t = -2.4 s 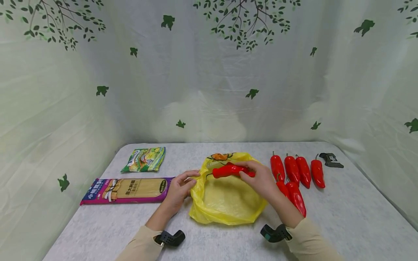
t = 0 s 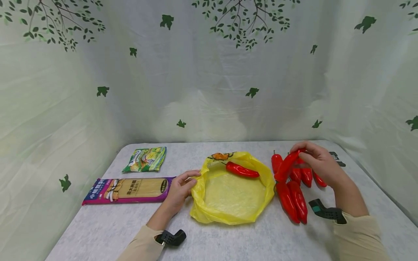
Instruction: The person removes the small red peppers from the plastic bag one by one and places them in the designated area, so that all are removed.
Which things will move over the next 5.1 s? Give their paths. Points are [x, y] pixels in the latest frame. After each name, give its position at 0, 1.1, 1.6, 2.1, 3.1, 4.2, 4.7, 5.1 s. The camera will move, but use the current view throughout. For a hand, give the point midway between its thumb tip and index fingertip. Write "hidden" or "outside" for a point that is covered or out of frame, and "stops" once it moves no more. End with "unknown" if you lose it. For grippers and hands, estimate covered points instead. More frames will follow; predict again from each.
long red pepper with a curved stem: [287, 166] [309, 182] [307, 185] [307, 187] [309, 191] stops
right hand: [286, 153] [298, 164] [293, 170] [293, 169] [269, 159] [235, 170] [228, 169] [227, 173]

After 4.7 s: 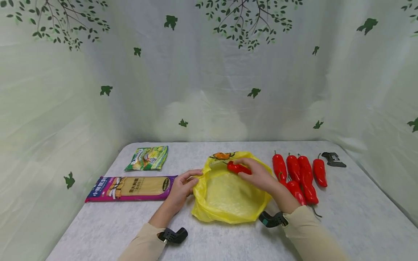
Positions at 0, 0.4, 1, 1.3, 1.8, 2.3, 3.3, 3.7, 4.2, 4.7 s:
red pepper with a thin stem: [240, 170] [240, 171] [236, 179] [235, 184] [236, 187] [237, 190] [256, 174] [274, 165] [287, 165] [299, 164]
right hand: [230, 169] [229, 173] [228, 184] [227, 188] [225, 188] [225, 187] [242, 168] [263, 158] [275, 157] [286, 154]

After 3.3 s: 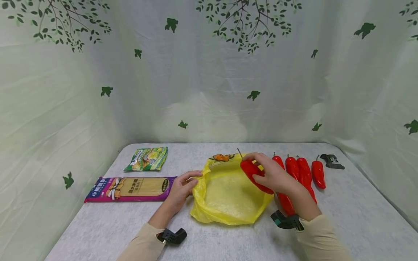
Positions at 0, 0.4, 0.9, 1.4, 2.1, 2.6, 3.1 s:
red pepper with a thin stem: [255, 175] [273, 167] [286, 167] [298, 165] [311, 176] [319, 184] [319, 192]
right hand: [241, 169] [262, 159] [274, 158] [285, 156] [299, 165] [305, 173] [308, 178]

